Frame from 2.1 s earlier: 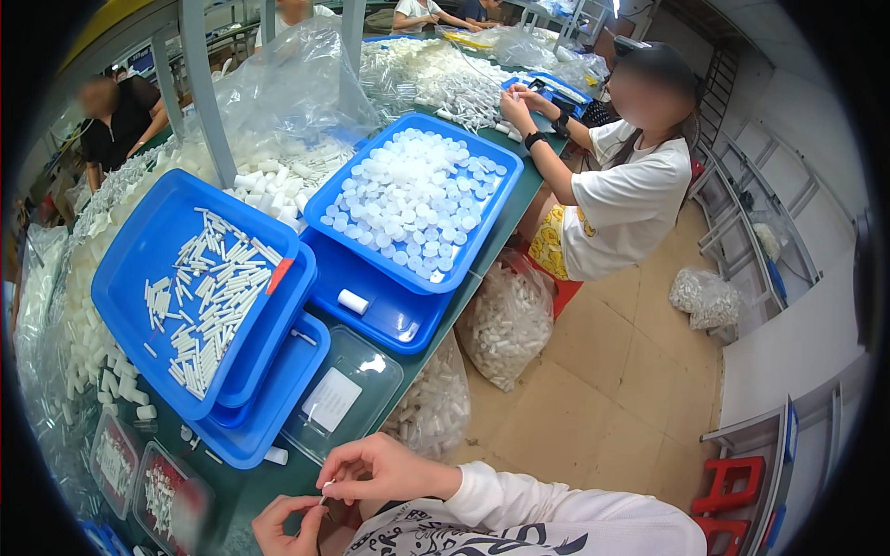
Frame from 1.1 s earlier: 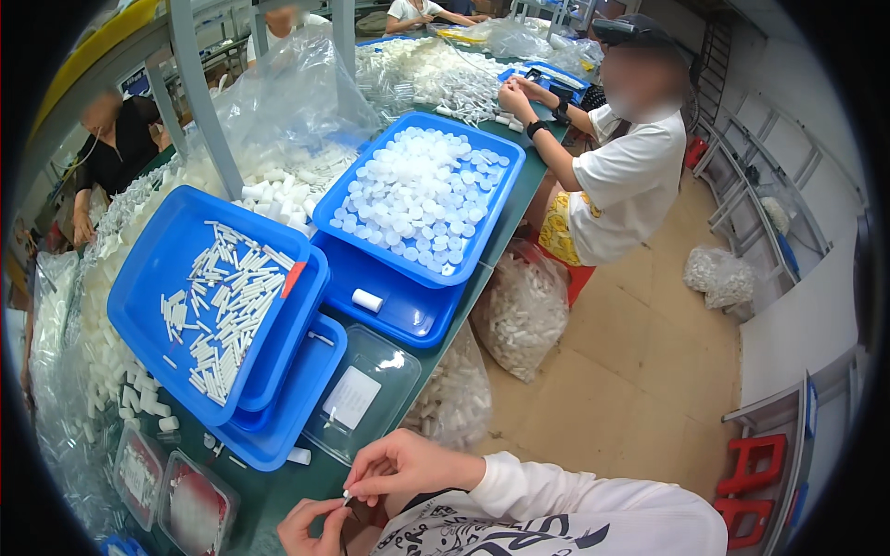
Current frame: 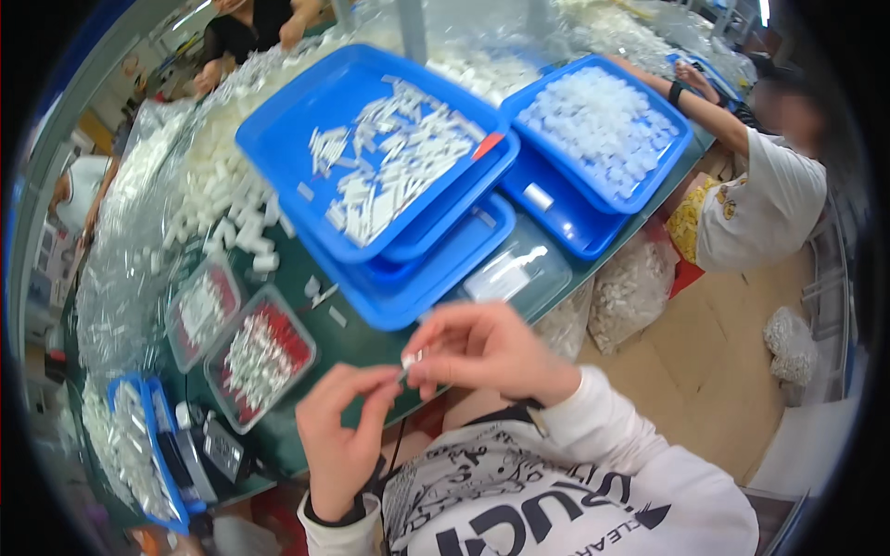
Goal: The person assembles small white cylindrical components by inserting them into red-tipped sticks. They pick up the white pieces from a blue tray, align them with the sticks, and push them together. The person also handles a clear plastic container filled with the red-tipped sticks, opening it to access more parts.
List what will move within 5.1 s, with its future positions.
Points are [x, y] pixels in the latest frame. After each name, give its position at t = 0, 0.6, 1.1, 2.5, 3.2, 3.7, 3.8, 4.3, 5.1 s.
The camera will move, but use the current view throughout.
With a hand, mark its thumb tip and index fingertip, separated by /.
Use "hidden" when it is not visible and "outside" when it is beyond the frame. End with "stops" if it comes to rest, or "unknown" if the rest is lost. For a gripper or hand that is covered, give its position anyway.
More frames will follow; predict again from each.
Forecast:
red-tipped white stick: [409, 366] [305, 393] [310, 383] [381, 369] [392, 371] [351, 372] [341, 373] [295, 377] [321, 385]
left hand: [390, 386]/[391, 371] [306, 424]/[300, 405] [315, 415]/[312, 395] [378, 374]/[379, 367] [392, 383]/[394, 378] [361, 381]/[358, 349] [344, 378]/[334, 331] [269, 390]/[271, 371] [293, 411]/[298, 393]
right hand: [424, 370]/[410, 359] [304, 403]/[290, 369] [313, 384]/[314, 358] [390, 362]/[396, 350] [404, 376]/[404, 375] [367, 392]/[371, 372] [360, 369]/[363, 333] [367, 140]/[372, 135] [375, 361]/[351, 350]

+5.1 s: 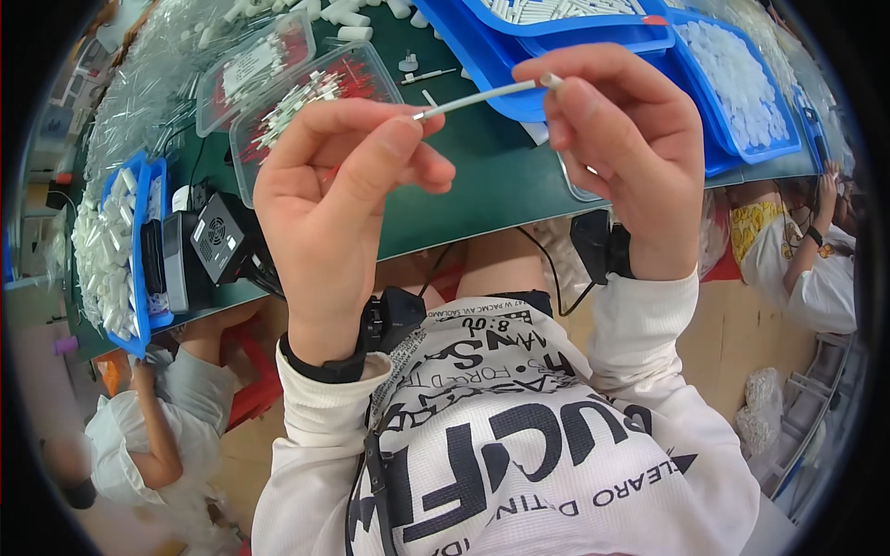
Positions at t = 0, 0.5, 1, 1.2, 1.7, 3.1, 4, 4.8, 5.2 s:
blue tray of white tubes: [563, 11] [563, 11] [563, 11] [563, 11] [563, 11] [563, 11] outside outside [286, 13]
red-tipped white stick: [452, 106] [448, 139] [448, 185] [447, 180] [448, 208] [496, 232] [714, 75] outside outside
small white tube: [551, 81] [531, 139] [479, 186] [495, 166] [483, 208] [512, 243] hidden hidden hidden
left hand: [381, 133]/[397, 115] [409, 168]/[404, 155] [444, 208]/[437, 181] [441, 216]/[434, 183] [427, 236]/[425, 212] [471, 250]/[475, 232] [458, 2]/outside [272, 56]/[264, 54] [277, 76]/[246, 75]
right hand: [562, 95]/[516, 80] [543, 150]/[518, 132] [499, 190]/[487, 171] [495, 185]/[497, 160] [495, 212]/[489, 193] [507, 251]/[501, 240] [722, 87]/[706, 104] [357, 3]/outside outside

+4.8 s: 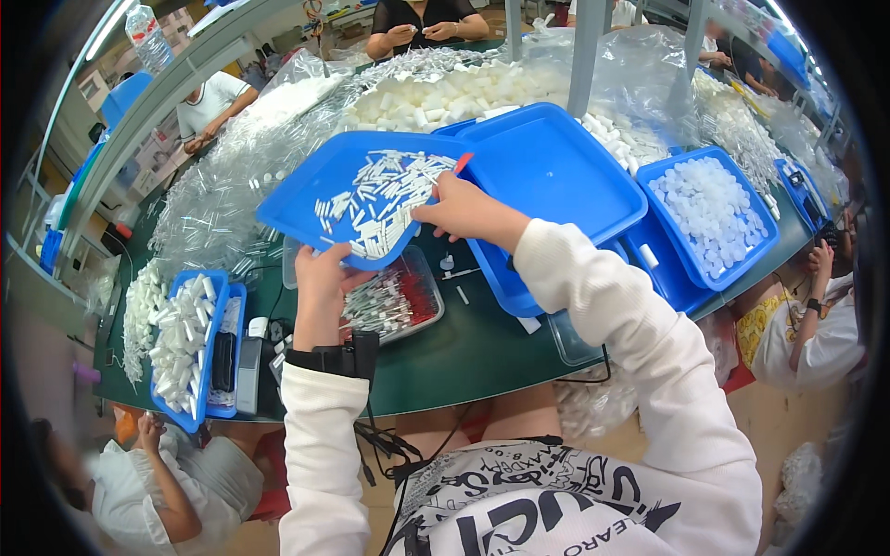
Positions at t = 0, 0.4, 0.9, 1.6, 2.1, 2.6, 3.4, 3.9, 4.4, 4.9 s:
red-tipped white stick: [437, 192] [471, 168] [568, 256] [474, 339] [475, 341] [507, 313] [576, 230] stops
red-tipped white stick: hidden hidden hidden hidden hidden hidden hidden [408, 298] [408, 327] [403, 330]
left hand: [350, 242]/[341, 234] [350, 255]/[325, 244] [460, 286]/[427, 232] [459, 347]/[458, 326] [448, 353]/[447, 340] [457, 338]/[451, 311] [372, 312]/[372, 297] [385, 303]/[385, 291] [409, 339]/[398, 320] [390, 330]/[393, 326]
right hand: [411, 213]/[437, 202] [464, 182]/[485, 187] [578, 266]/[572, 263] [511, 342]/[506, 327] [486, 349]/[478, 332] [521, 321]/[516, 310] [680, 279]/[700, 268] [453, 297]/[447, 250] [431, 321]/[421, 305] [412, 239]/[412, 237]

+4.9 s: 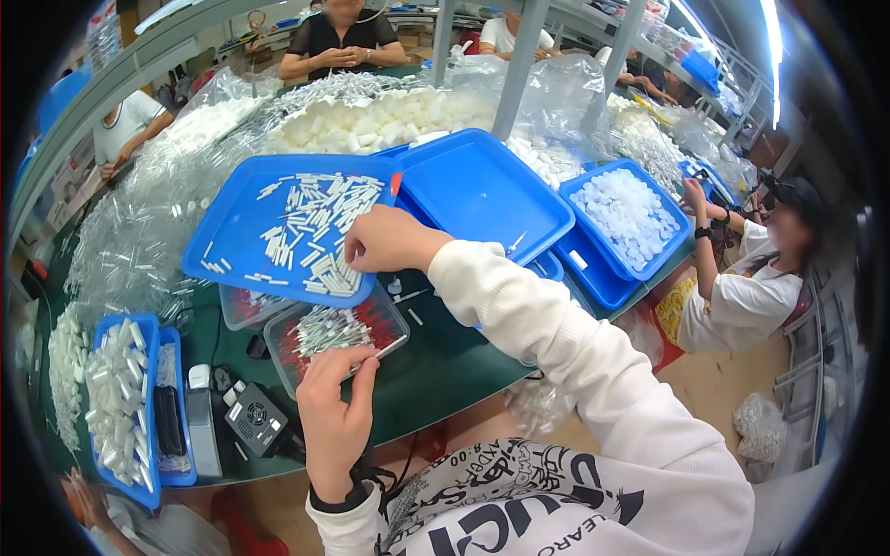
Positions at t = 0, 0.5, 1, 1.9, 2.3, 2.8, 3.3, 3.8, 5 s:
red-tipped white stick: [378, 356] [376, 344] [436, 341] [549, 327] [555, 330] [567, 335] [554, 346] [545, 353] hidden
small white tube: hidden hidden [473, 318] [555, 327] [566, 324] [568, 335] [554, 347] [546, 353] hidden
left hand: [365, 359]/[367, 354] [362, 355]/[365, 346] [422, 352]/[422, 339] [525, 340]/[529, 325] [533, 344]/[539, 327] [552, 344]/[555, 331] [539, 357]/[543, 343] [524, 362]/[535, 346] [338, 333]/[334, 320]
right hand: [359, 265]/[357, 262] [347, 240]/[355, 231] [484, 322]/[463, 309] [562, 329]/[551, 314] [578, 326]/[575, 317] [574, 337]/[578, 330] [560, 350]/[564, 340] [558, 355]/[556, 344] [442, 215]/[450, 211]

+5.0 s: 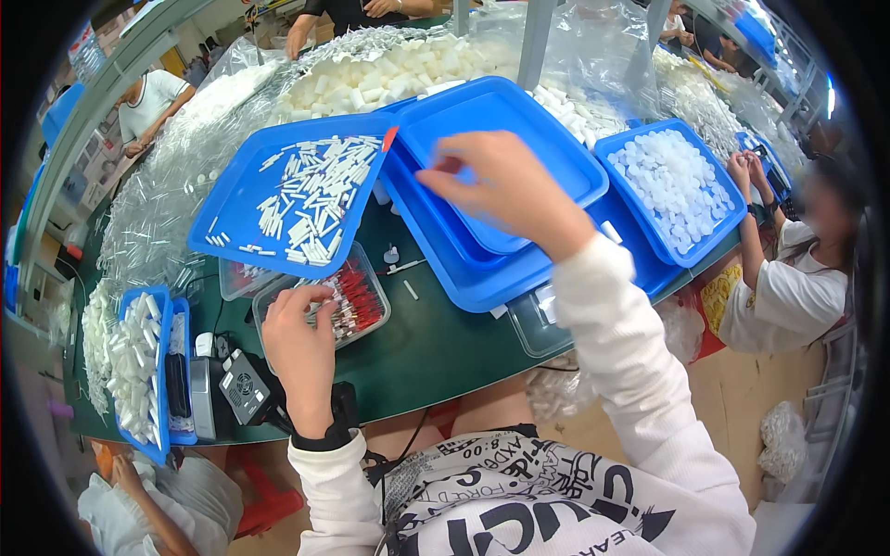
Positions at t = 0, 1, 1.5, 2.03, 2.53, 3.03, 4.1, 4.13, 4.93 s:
red-tipped white stick: hidden [345, 317] [363, 328] [460, 341] [480, 343] [485, 347] [507, 342] [507, 335] [520, 231]
small white tube: hidden hidden hidden [521, 332] [514, 335] [502, 344] hidden hidden hidden
left hand: [325, 307]/[319, 293] [347, 339]/[326, 324] [353, 341]/[334, 335] [447, 346]/[427, 349] [477, 355]/[463, 341] [471, 362]/[469, 350] [482, 363]/[488, 344] [473, 366]/[479, 343] [322, 333]/[326, 319]
right hand: [430, 179]/[443, 172] [330, 216]/[332, 203] [428, 247]/[410, 230] [520, 340]/[508, 321] [509, 339]/[505, 321] [507, 346]/[510, 335] [522, 342]/[516, 334] [525, 332]/[519, 324] [451, 204]/[425, 207]

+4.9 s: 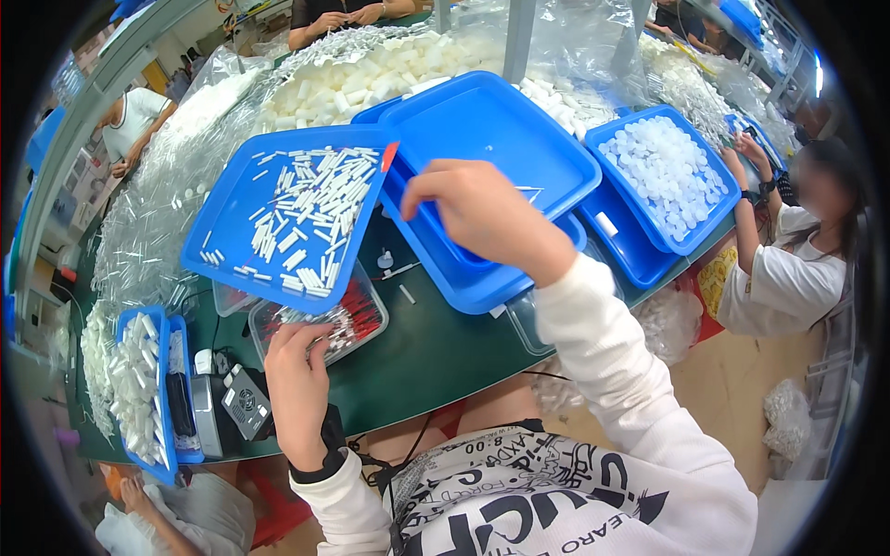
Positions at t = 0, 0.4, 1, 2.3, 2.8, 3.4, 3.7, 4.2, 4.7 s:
red-tipped white stick: [513, 230] [514, 188] stops
red-tipped white stick: hidden hidden hidden [425, 310] [438, 324] [472, 341] [475, 349] [470, 357] [496, 264]
small white tube: hidden hidden hidden [485, 319] [487, 317] [501, 336] [489, 345] [486, 352] hidden
left hand: [320, 345]/[323, 331] [321, 340]/[315, 326] [345, 330]/[342, 322] [403, 317]/[405, 300] [427, 333]/[422, 316] [469, 346]/[464, 330] [475, 355]/[472, 344] [462, 361]/[461, 351] [351, 347]/[339, 328]
right hand: [440, 207]/[414, 212] [343, 239]/[338, 239] [329, 224]/[323, 214] [495, 330]/[482, 311] [496, 329]/[480, 310] [500, 336]/[495, 320] [497, 344]/[500, 335] [503, 351]/[500, 338] [512, 267]/[512, 261]

